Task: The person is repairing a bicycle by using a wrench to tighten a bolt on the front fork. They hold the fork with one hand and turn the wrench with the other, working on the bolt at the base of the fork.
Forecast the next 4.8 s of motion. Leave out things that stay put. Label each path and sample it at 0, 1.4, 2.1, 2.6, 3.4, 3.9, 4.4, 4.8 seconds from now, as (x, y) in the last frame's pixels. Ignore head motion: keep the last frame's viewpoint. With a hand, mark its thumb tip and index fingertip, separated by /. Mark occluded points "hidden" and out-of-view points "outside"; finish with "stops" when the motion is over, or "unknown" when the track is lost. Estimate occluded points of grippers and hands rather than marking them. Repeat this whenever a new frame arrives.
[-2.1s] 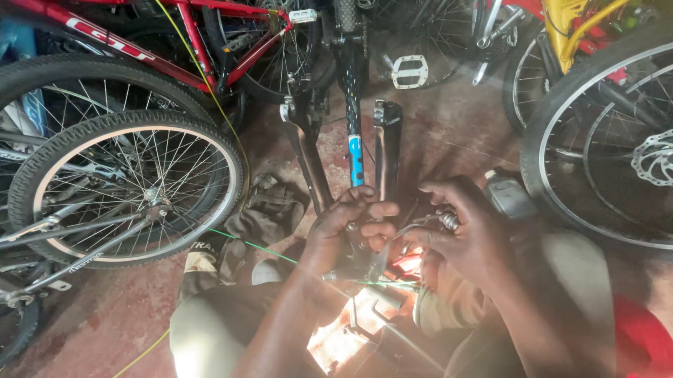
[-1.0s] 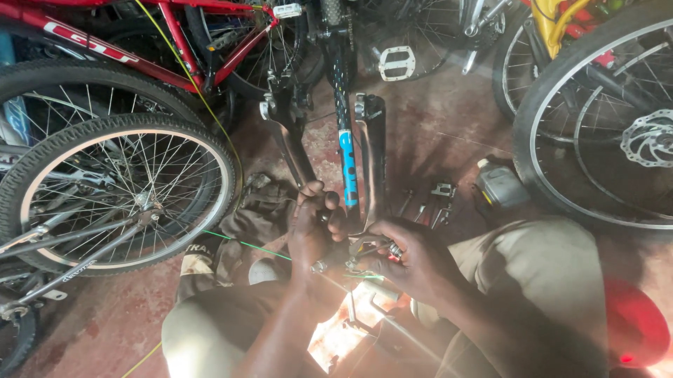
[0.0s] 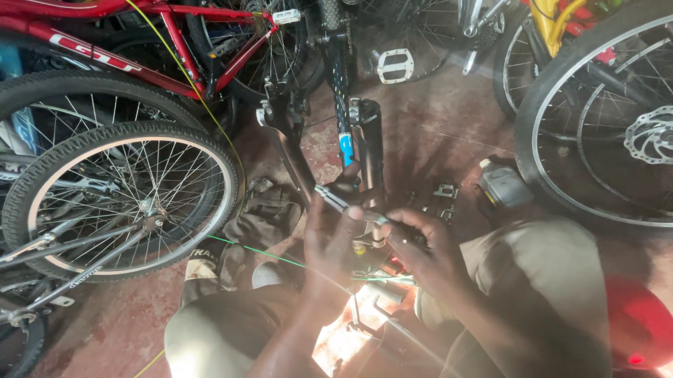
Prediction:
silver and black brake lever: (352, 210) (362, 203) (358, 206) (359, 209) (324, 219) (329, 219) (343, 229) (340, 228)
folding hex key multi-tool: (412, 237) (411, 277) (413, 277) (416, 280) (422, 220) (411, 231) (411, 236) (412, 246)
left hand: (362, 212)/(352, 185) (366, 225)/(369, 193) (355, 214)/(354, 202) (360, 216)/(356, 199) (316, 195)/(334, 193) (323, 193)/(349, 185) (354, 203)/(372, 200) (341, 196)/(352, 196)
right hand: (386, 235)/(379, 237) (390, 241)/(379, 231) (385, 244)/(382, 236) (386, 245)/(388, 249) (403, 222)/(412, 205) (395, 224)/(384, 228) (398, 232)/(386, 237) (402, 254)/(386, 221)

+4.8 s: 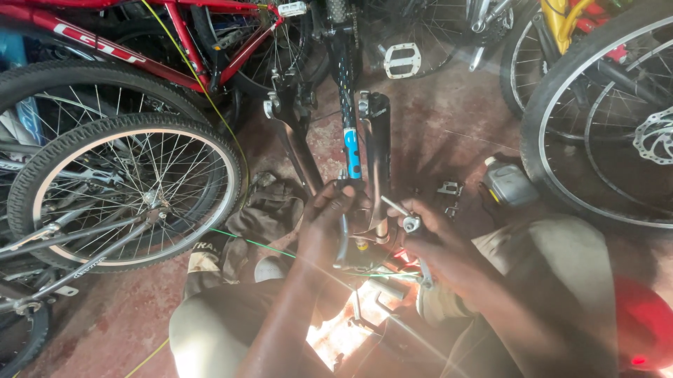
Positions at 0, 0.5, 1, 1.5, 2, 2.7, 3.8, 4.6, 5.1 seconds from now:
silver and black brake lever: (345, 223) (364, 214) (380, 225) (377, 224) (385, 225) (370, 215) (354, 214) (395, 251) (354, 212)
folding hex key multi-tool: (417, 242) (419, 225) (411, 234) (404, 245) (404, 248) (421, 250) (419, 254) (419, 263) (440, 228)
left hand: (347, 190)/(357, 190) (388, 238)/(388, 207) (400, 237)/(402, 225) (403, 230)/(396, 228) (398, 239)/(395, 226) (412, 246)/(374, 165) (398, 212)/(387, 209) (418, 245)/(415, 251) (395, 212)/(373, 185)
right hand: (407, 250)/(391, 216) (434, 206)/(413, 178) (408, 225)/(391, 194) (396, 220)/(380, 197) (395, 221)/(382, 198) (409, 214)/(398, 200) (408, 220)/(396, 208) (407, 206)/(394, 210) (422, 192)/(437, 181)

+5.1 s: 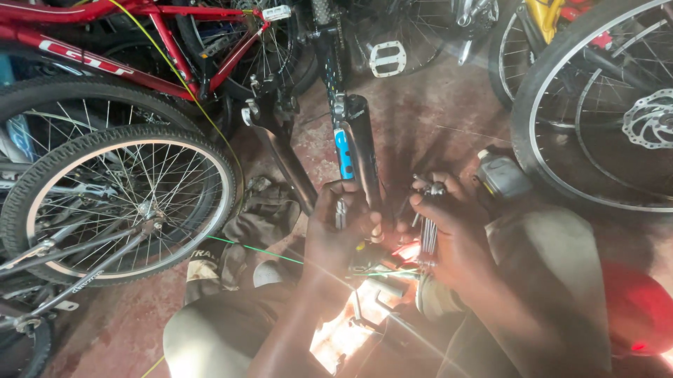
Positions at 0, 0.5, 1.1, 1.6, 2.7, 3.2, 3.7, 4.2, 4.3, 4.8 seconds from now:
silver and black brake lever: (342, 215) (340, 212) (347, 209) (371, 219) (356, 221) (378, 237) (358, 192) (361, 199) (356, 205) (336, 210)
folding hex key multi-tool: (429, 226) (407, 221) (419, 219) (422, 242) (398, 231) (399, 239) (392, 236) stops
left hand: (381, 213)/(359, 187) (363, 224)/(360, 180) (383, 230)/(372, 189) (380, 258)/(393, 183) (363, 234)/(368, 190) (360, 249)/(379, 217) (362, 211)/(355, 234) (362, 232)/(364, 229) (357, 235)/(363, 230) (375, 234)/(352, 223)
right hand: (408, 191)/(424, 180) (391, 217)/(385, 213) (396, 215)/(397, 202) (405, 208)/(402, 193) (412, 236)/(388, 207) (408, 245)/(400, 242) (390, 246)/(394, 231) (393, 256)/(376, 236) (387, 254)/(372, 240) (389, 242)/(374, 207)

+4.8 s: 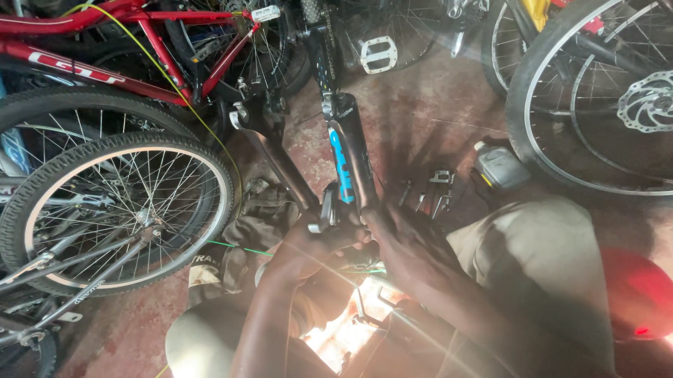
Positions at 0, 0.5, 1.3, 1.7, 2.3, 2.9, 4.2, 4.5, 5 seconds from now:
silver and black brake lever: (328, 210) (332, 220) (322, 233) (337, 240) (333, 222) (344, 250) (321, 195) (331, 198) (344, 205)
folding hex key multi-tool: (387, 237) (381, 236) (399, 218) (394, 227) (389, 244) (392, 234) (393, 258) (389, 241) (390, 237)
left hand: (368, 233)/(346, 222) (356, 245)/(353, 226) (341, 222)/(366, 190) (345, 247)/(365, 204) (356, 261)/(361, 205) (379, 243)/(395, 201) (334, 211)/(346, 206) (331, 214)/(344, 201) (346, 214)/(355, 192)
right hand: (384, 239)/(367, 205) (379, 241)/(365, 221) (374, 242)/(377, 225) (368, 237)/(371, 235) (377, 239)/(372, 239) (378, 246)/(378, 246) (373, 253)/(353, 239) (376, 244)/(357, 231) (381, 245)/(358, 220)

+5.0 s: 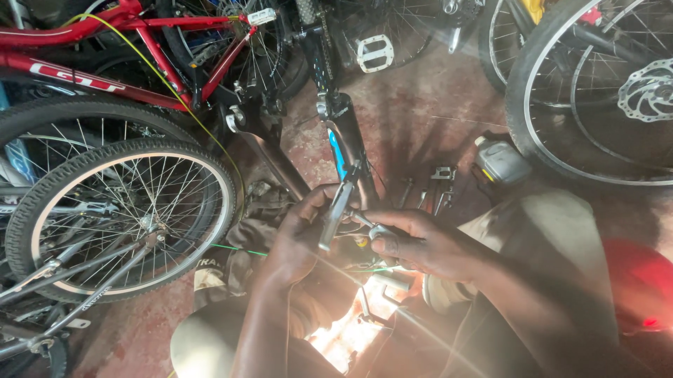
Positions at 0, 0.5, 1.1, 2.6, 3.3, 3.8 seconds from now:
silver and black brake lever: (340, 205) (337, 199) (342, 203) (304, 198) (312, 205) (312, 211)
folding hex key multi-tool: (387, 235) (386, 232) (381, 232) (385, 208) (381, 219) (383, 217)
left hand: (342, 213)/(350, 192) (339, 211)/(348, 198) (339, 240)/(352, 196) (345, 209)/(335, 201) (346, 217)/(337, 207) (351, 222)/(344, 210)
right hand: (378, 243)/(355, 219) (381, 243)/(359, 216) (373, 235)/(364, 219) (391, 223)/(382, 206) (394, 223)/(389, 225) (383, 233)/(384, 208)

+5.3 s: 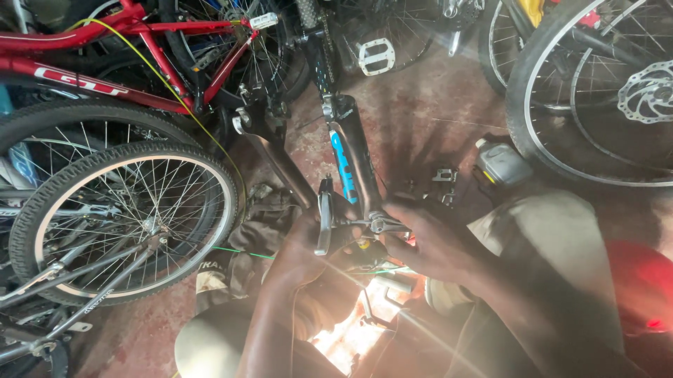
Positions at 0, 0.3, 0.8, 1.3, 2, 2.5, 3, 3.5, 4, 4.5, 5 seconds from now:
silver and black brake lever: (326, 214) (323, 210) (342, 208) (352, 200) (340, 185) (363, 196) (361, 195) (362, 198) (367, 197) (351, 194) (353, 196)
folding hex key multi-tool: (387, 225) (383, 222) (391, 231) (387, 240) (403, 212) (406, 218) stops
left hand: (362, 232)/(352, 219) (356, 237)/(352, 215) (365, 234)/(363, 210) (347, 230)/(350, 204) (343, 211)/(349, 188) (373, 214)/(372, 186) (350, 194)/(356, 192) (363, 222)/(368, 195) (372, 226)/(370, 190) (359, 218)/(361, 222) (361, 221)/(364, 219)
right hand: (384, 232)/(384, 225) (393, 226)/(388, 220) (390, 245)/(384, 231) (393, 249)/(380, 237) (384, 225)/(385, 225) (385, 223)/(380, 227) (380, 225)/(386, 224) (386, 227)/(391, 229) (390, 225)/(391, 242) (382, 222)/(389, 225) (386, 224)/(387, 223)

